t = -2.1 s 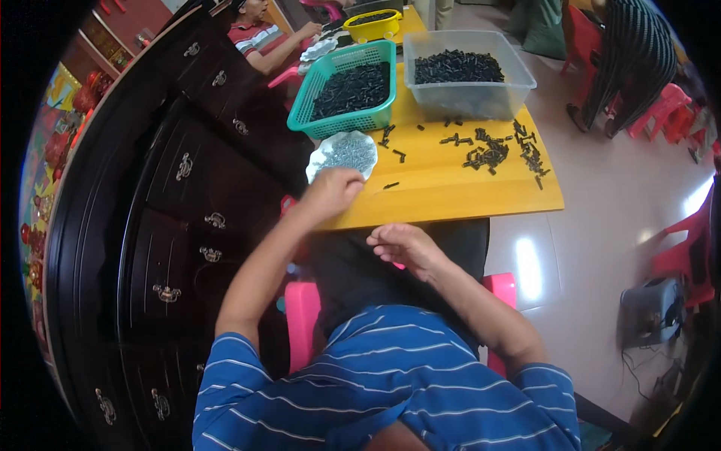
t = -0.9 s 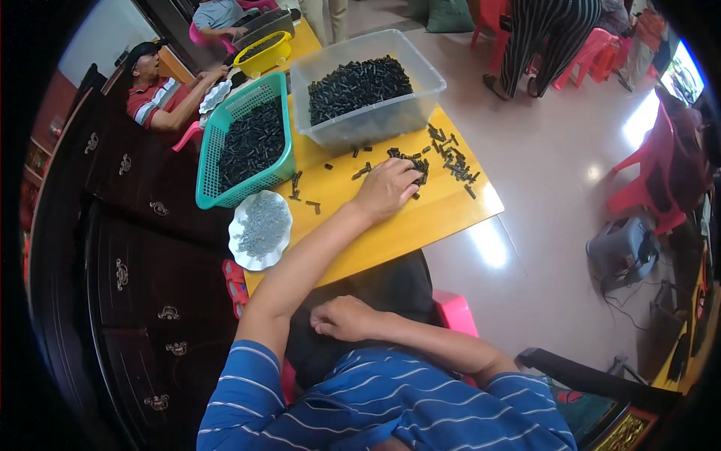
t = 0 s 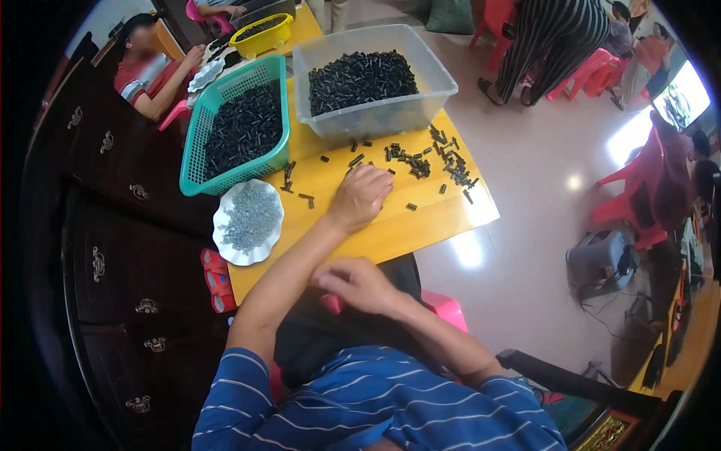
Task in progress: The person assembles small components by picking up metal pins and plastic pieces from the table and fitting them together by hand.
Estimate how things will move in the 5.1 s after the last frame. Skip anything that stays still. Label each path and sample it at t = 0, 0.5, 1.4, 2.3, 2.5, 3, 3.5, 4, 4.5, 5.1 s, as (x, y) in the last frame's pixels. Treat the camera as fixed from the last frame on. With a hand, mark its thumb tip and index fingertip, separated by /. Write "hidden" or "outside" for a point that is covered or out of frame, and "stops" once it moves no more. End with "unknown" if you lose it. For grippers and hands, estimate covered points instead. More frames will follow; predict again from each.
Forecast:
pinch of small metal springs: hidden hidden hidden hidden hidden (236, 222) (315, 198) (399, 177) stops
left hand: (387, 187)/(388, 180) (397, 188)/(399, 173) (354, 184)/(357, 173) (259, 234)/(243, 209) (252, 238)/(239, 212) (240, 219)/(240, 214) (352, 182)/(352, 179) (383, 164)/(390, 157) (383, 155)/(391, 150) (381, 160)/(383, 148)
right hand: (323, 279)/(320, 274) (407, 206)/(414, 199) (382, 211)/(390, 198) (343, 234)/(344, 230) (324, 267)/(326, 261) (327, 273)/(332, 268) (328, 267)/(323, 253) (330, 270)/(325, 259) stops

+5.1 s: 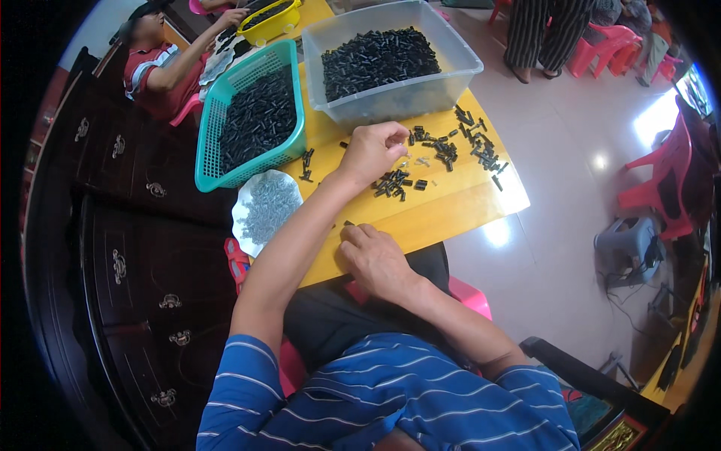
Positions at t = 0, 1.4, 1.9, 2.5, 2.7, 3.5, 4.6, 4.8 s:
short black plastic sleeve: (348, 223) (348, 223) (347, 230) (349, 241) (347, 243) (342, 237) (349, 242) (348, 242)
small metal spring: hidden hidden hidden (374, 224) (369, 232) (363, 232) (364, 238) (365, 238)
left hand: (404, 145)/(405, 132) (332, 239)/(329, 227) (356, 231)/(353, 220) (362, 238)/(361, 233) (362, 239)/(358, 234) (353, 235)/(355, 224) (359, 241)/(355, 219) (360, 241)/(355, 219)
right hand: (355, 262)/(350, 249) (438, 180)/(441, 174) (440, 177)/(446, 176) (377, 219)/(378, 218) (372, 226)/(372, 225) (369, 231)/(367, 228) (368, 237)/(370, 232) (369, 237)/(371, 232)

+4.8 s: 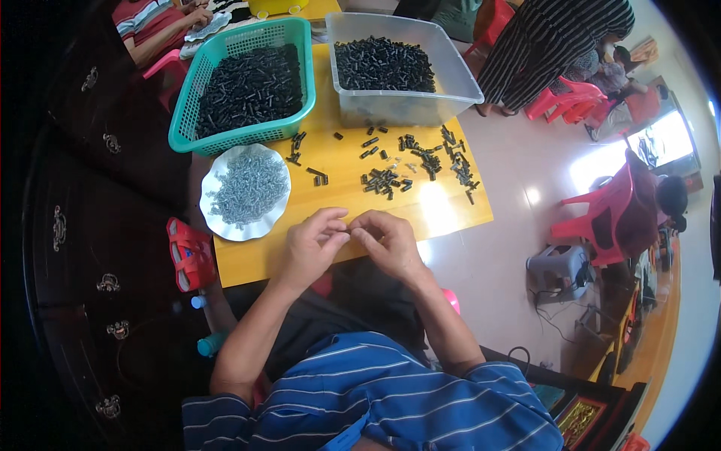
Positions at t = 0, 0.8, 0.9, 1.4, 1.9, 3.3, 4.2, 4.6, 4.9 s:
thin black plastic pin: hidden hidden hidden (393, 193) (393, 193) (362, 233) hidden hidden hidden
left hand: (344, 233)/(342, 210) (352, 237)/(353, 221) (350, 238)/(351, 229) (346, 233)/(347, 224) (347, 233)/(348, 225) (347, 233)/(353, 225) (355, 245)/(360, 214) (356, 246)/(354, 223) (357, 248)/(353, 223)
right hand: (356, 229)/(357, 225) (357, 230)/(363, 227) (356, 231)/(362, 228) (396, 195)/(398, 188) (388, 195)/(397, 189) (366, 232)/(366, 230) (360, 233)/(355, 237) (362, 228)/(347, 233) (358, 229)/(338, 232)

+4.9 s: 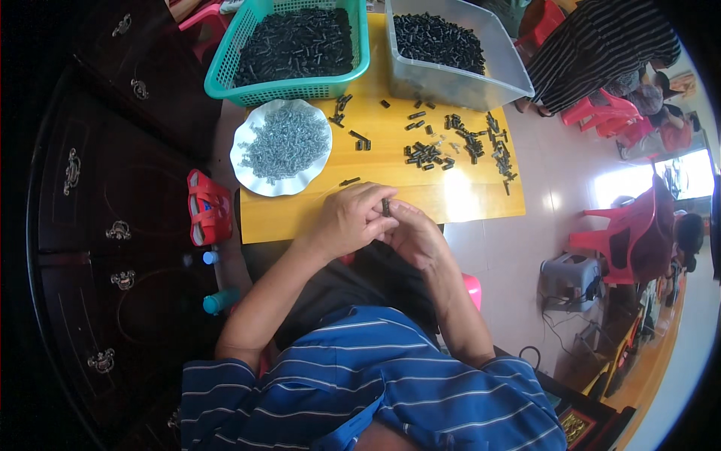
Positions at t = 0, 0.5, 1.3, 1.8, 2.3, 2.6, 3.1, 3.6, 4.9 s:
small metal spring: hidden hidden hidden hidden (316, 142) (324, 136) (382, 186) (366, 176) hidden
left hand: (392, 219)/(392, 192) (387, 211)/(387, 195) (385, 209)/(381, 207) (387, 221)/(381, 219) (387, 223)/(387, 217) (383, 215)/(379, 211) (382, 195)/(379, 184) (359, 177)/(356, 173) (307, 153)/(306, 156)
right hand: (396, 199)/(374, 200) (398, 199)/(379, 200) (355, 53)/(362, 38) (323, 152)/(322, 134) (321, 146)/(322, 140) (330, 136)/(333, 135) (386, 180)/(381, 186) (371, 170)/(366, 179) (359, 180)/(363, 178)

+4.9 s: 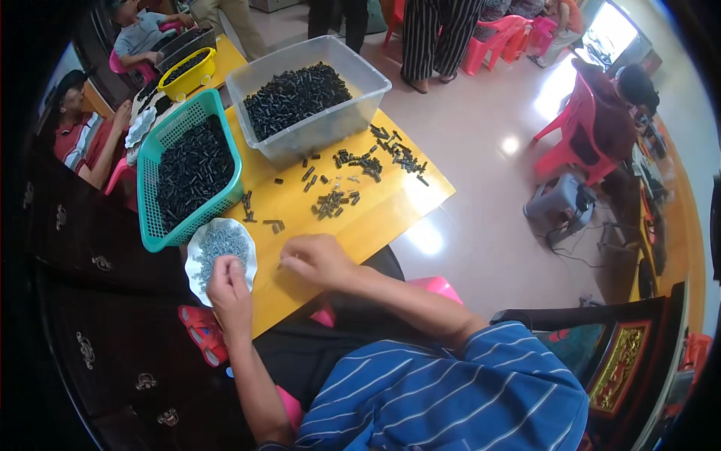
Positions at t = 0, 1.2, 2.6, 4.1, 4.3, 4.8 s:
short black plastic sleeve: hidden (343, 211) hidden (326, 264) (328, 265) (321, 258)
small metal spring: hidden (373, 208) hidden (330, 262) (330, 264) hidden
left hand: (238, 260)/(240, 262) (342, 214)/(337, 212) (323, 266)/(323, 250) (321, 265)/(322, 258) (324, 267)/(325, 259) (318, 261)/(318, 254)
right hand: (287, 258)/(290, 254) (375, 197)/(370, 205) (332, 255)/(333, 254) (335, 261)/(338, 255) (334, 263)/(338, 256) (333, 218)/(334, 211)

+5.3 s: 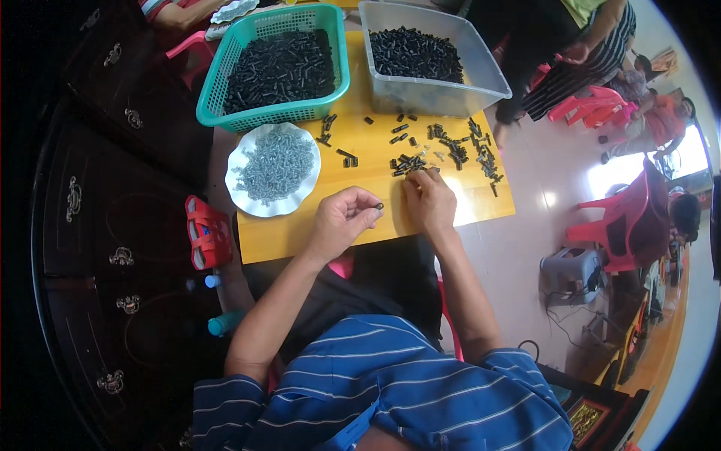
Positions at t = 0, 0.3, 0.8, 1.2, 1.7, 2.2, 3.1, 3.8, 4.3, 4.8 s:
thin black plastic pin: hidden hidden hidden hidden (412, 188) (391, 201) (382, 209) hidden hidden hidden
left hand: (378, 209)/(377, 203) (377, 208)/(375, 202) (376, 207)/(374, 202) (375, 208)/(374, 202) (378, 211)/(377, 206) (375, 211)/(375, 204) (368, 212)/(371, 205) (367, 214)/(373, 206) (365, 211)/(367, 183) (371, 218)/(368, 195)
right hand: (408, 179)/(412, 173) (407, 177)/(412, 170) (409, 176)/(414, 170) (414, 181)/(419, 183) (412, 189)/(411, 186) (393, 201)/(392, 194) (383, 209)/(382, 205) (381, 211)/(375, 215) (377, 200)/(368, 201) (382, 196)/(361, 202)

